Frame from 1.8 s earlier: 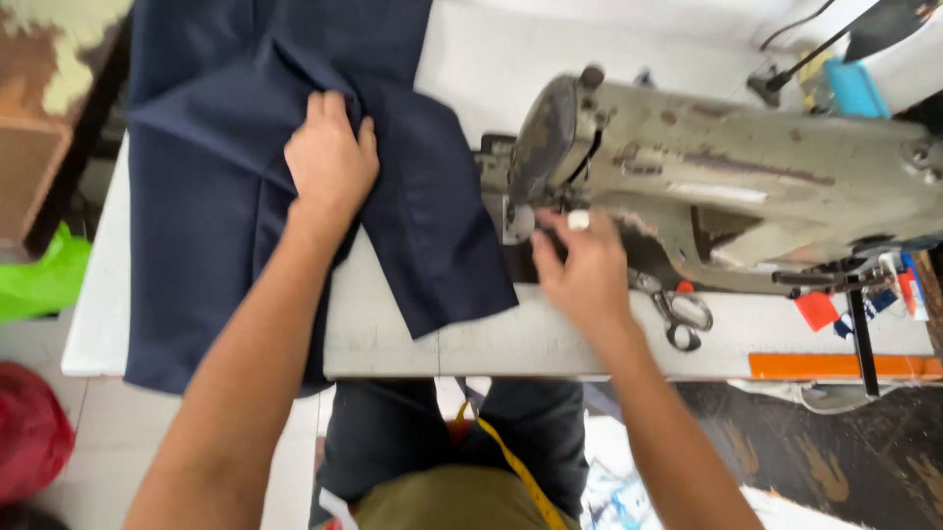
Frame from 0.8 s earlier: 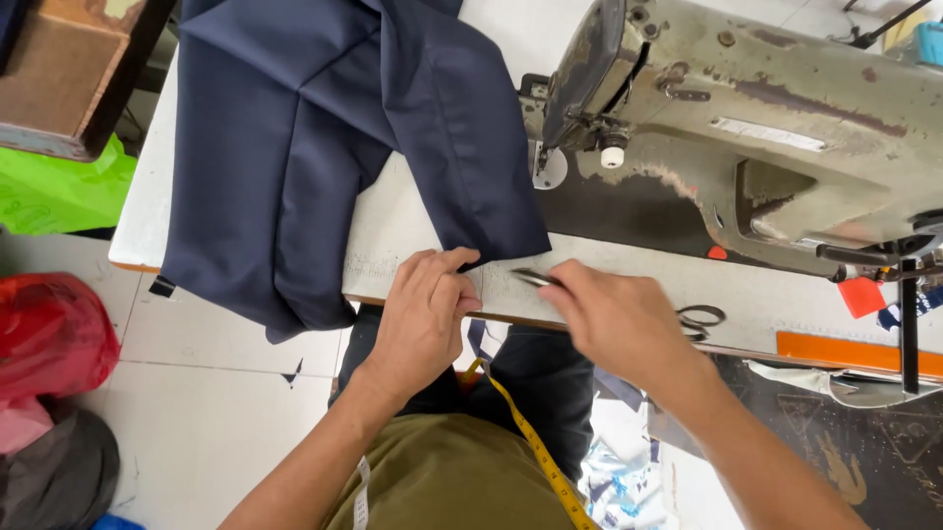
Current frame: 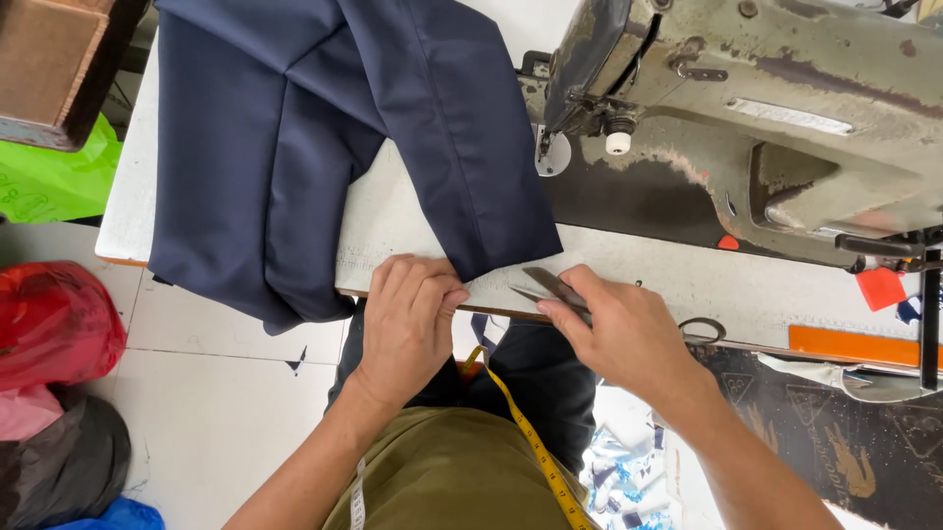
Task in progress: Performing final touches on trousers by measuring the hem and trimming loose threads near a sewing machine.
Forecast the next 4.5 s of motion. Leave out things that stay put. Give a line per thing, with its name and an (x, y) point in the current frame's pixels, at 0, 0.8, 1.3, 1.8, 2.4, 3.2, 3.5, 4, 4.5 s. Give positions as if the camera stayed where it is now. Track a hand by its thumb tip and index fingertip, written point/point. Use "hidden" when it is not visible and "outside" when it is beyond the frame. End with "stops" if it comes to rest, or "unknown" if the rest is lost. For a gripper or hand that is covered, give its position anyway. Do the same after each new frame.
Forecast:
navy blue garment: (324, 140) (326, 135) (330, 135) (329, 158) (329, 158) (327, 146) (326, 154) (328, 154) (400, 140)
metal tailor's scissors: (619, 311) (703, 280) (741, 260) stops
yellow measuring tape: (530, 436) (530, 436) (530, 436) (532, 438) (553, 403) (512, 333) (504, 348) (507, 349) (531, 357)
left hand: (468, 286)/(455, 290) (491, 298)/(467, 285) (475, 250)/(488, 234) (446, 366)/(449, 367) (409, 369)/(403, 379) (465, 272)/(469, 256) (463, 280)/(474, 266) (467, 283)/(481, 269) (469, 281)/(488, 270)
right hand: (544, 305)/(564, 294) (641, 249)/(632, 237) (513, 285)/(500, 258) (502, 392)/(530, 411) (600, 421)/(587, 400) (505, 286)/(492, 305) (502, 310)/(488, 318) (500, 302)/(485, 324) (756, 238)/(757, 229)

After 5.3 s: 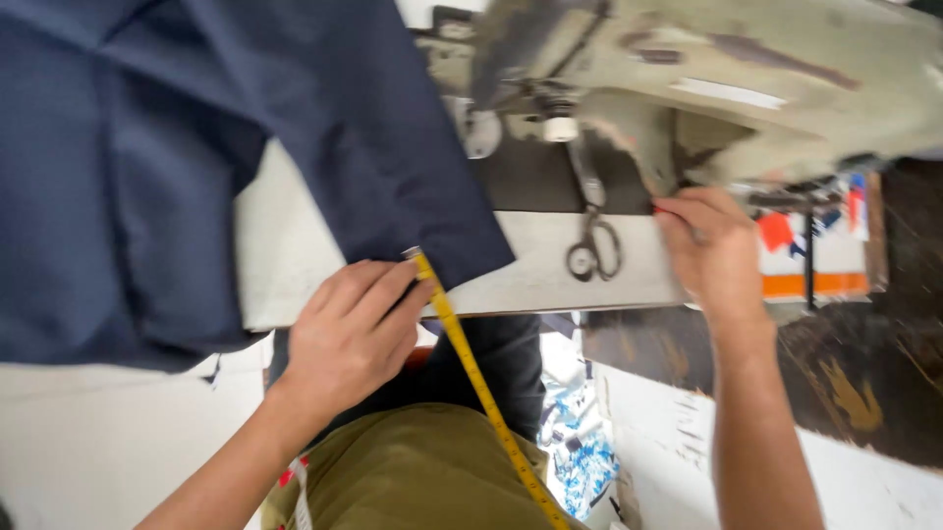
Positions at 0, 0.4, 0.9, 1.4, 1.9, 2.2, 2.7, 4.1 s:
navy blue garment: (214, 155) (205, 161) (191, 163) (195, 152) (202, 125) (184, 129) (206, 147) (190, 164)
yellow measuring tape: (479, 383) (459, 376) (454, 374) (458, 385) (530, 336) (365, 386) (544, 307) (449, 376)
small red tailor's chalk: (657, 209) (566, 211) (405, 245) (552, 172) (552, 172) (552, 172) (552, 172) (541, 172)
left hand: (415, 306)/(427, 287) (411, 302)/(425, 284) (405, 305)/(419, 284) (406, 314)/(422, 292) (226, 19)/outside outside (432, 145)/(393, 65) (410, 287)/(396, 266)
right hand: (661, 214)/(657, 202) (572, 217)/(566, 203) (411, 236)/(401, 242) (508, 293)/(509, 290) (422, 344)/(428, 312) (362, 355)/(357, 355) (511, 313)/(520, 315) (552, 207)/(539, 181)

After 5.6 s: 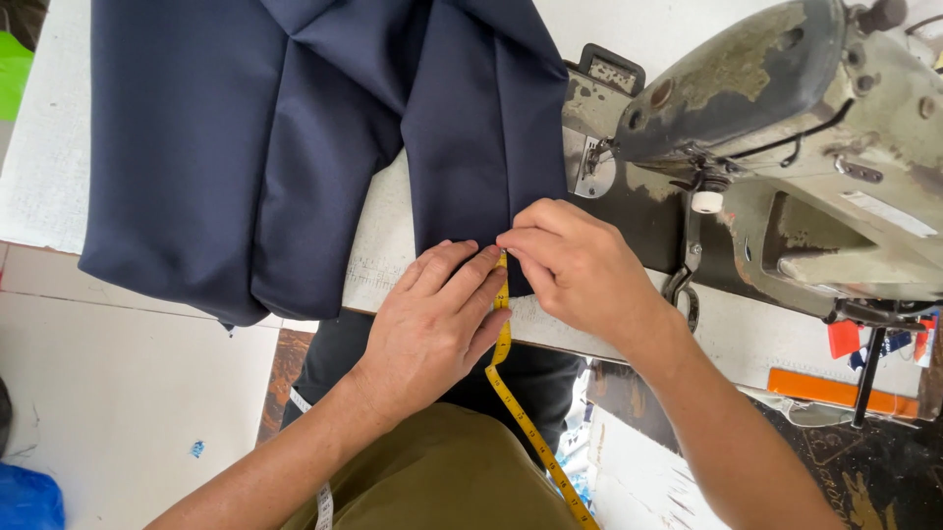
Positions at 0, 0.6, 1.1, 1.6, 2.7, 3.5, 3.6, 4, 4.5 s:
navy blue garment: (332, 140) (337, 125) (427, 109) (344, 72) (352, 144) (339, 138) stops
yellow measuring tape: (504, 390) (494, 396) (511, 426) stops
small red tailor's chalk: (502, 244) (665, 289) (766, 317) stops
left hand: (510, 303)/(504, 268) (522, 336)/(514, 318) outside outside (470, 277)/(458, 273) (503, 317)/(510, 278) (503, 316)/(509, 279) (499, 310)/(506, 277) (499, 306)/(501, 281)
right hand: (526, 238)/(504, 245) (762, 290)/(758, 278) (557, 390)/(594, 397) (614, 182)/(615, 178) (542, 316)/(522, 283) (521, 292)/(518, 296) stops

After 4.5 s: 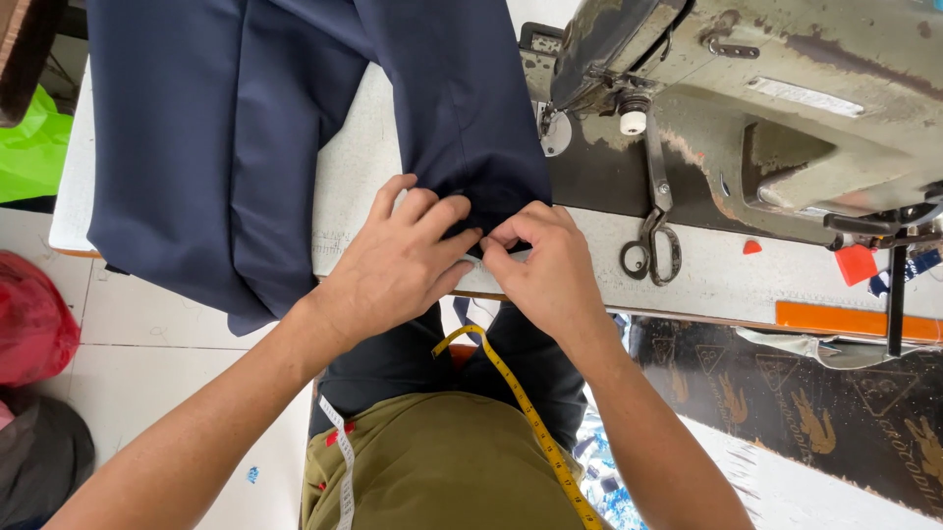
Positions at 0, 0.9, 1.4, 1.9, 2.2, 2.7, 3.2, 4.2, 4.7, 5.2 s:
navy blue garment: (302, 125) (312, 130) (308, 123) (299, 121) (304, 119) (297, 121) (301, 103) (298, 133) (299, 134) (291, 132)
left hand: (469, 260)/(467, 238) (479, 229)/(463, 231) (466, 200)/(459, 177) (462, 257)/(439, 254) (458, 221)/(440, 234) (463, 211)/(452, 221) (449, 149)/(442, 149) (459, 205)/(446, 209) (457, 214)/(445, 217) (451, 205)/(428, 215)
right hand: (491, 246)/(490, 252) (512, 261)/(485, 250) (504, 263)/(488, 260) (491, 252)/(491, 243) (489, 226)/(486, 216) (480, 223)/(479, 211) (481, 219)/(481, 226) (488, 206)/(488, 211) (481, 220)/(484, 214) (483, 205)/(483, 204)

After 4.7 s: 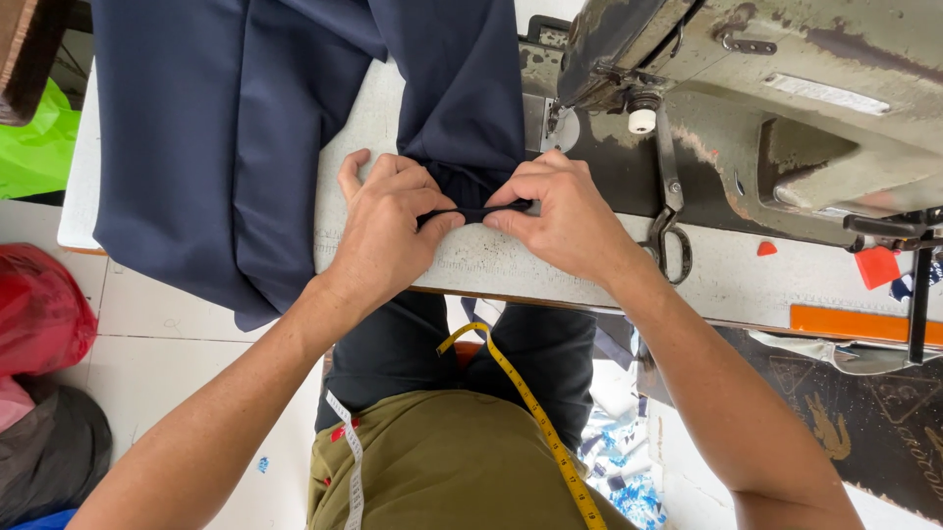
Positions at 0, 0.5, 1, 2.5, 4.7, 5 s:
navy blue garment: (302, 132) (295, 131) (299, 129) (297, 96) (297, 68) (293, 52)
left hand: (461, 213)/(450, 216) (456, 204)/(432, 214) (455, 206)/(431, 210) (521, 202)/(522, 155) (562, 150)/(559, 94) (544, 125)/(560, 55)
right hand: (486, 220)/(489, 214) (488, 205)/(489, 203) (489, 207)/(489, 193) (555, 219)/(538, 201) unknown

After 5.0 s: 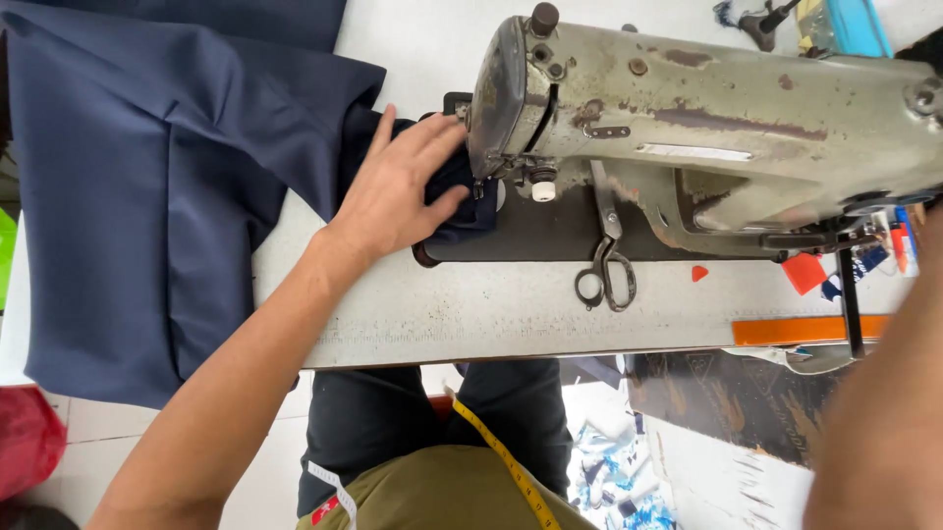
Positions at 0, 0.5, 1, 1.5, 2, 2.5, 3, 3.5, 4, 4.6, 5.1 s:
navy blue garment: (206, 169) (197, 189) (212, 187) (194, 197) (203, 197) (198, 208) (194, 211) (198, 194) (209, 186) (204, 205) (193, 208)
left hand: (463, 194)/(464, 133) (412, 243)/(402, 167) (174, 121)/(198, 86) (452, 266)/(442, 266) (449, 250)/(443, 237) (448, 251)/(435, 258) (488, 256)/(475, 269) (466, 269)/(463, 270) (458, 252)/(449, 228) (280, 148)/(291, 121) (439, 246)/(440, 251)
right hand: (846, 248)/(853, 202) (437, 251)/(445, 257) (463, 256)/(453, 241) (496, 227)/(459, 214) (469, 229)/(468, 228) (469, 234)/(484, 233) (481, 258)/(468, 246) (489, 264)/(480, 263) (486, 236)/(481, 235) (449, 237)/(451, 213) (435, 312)/(427, 274)

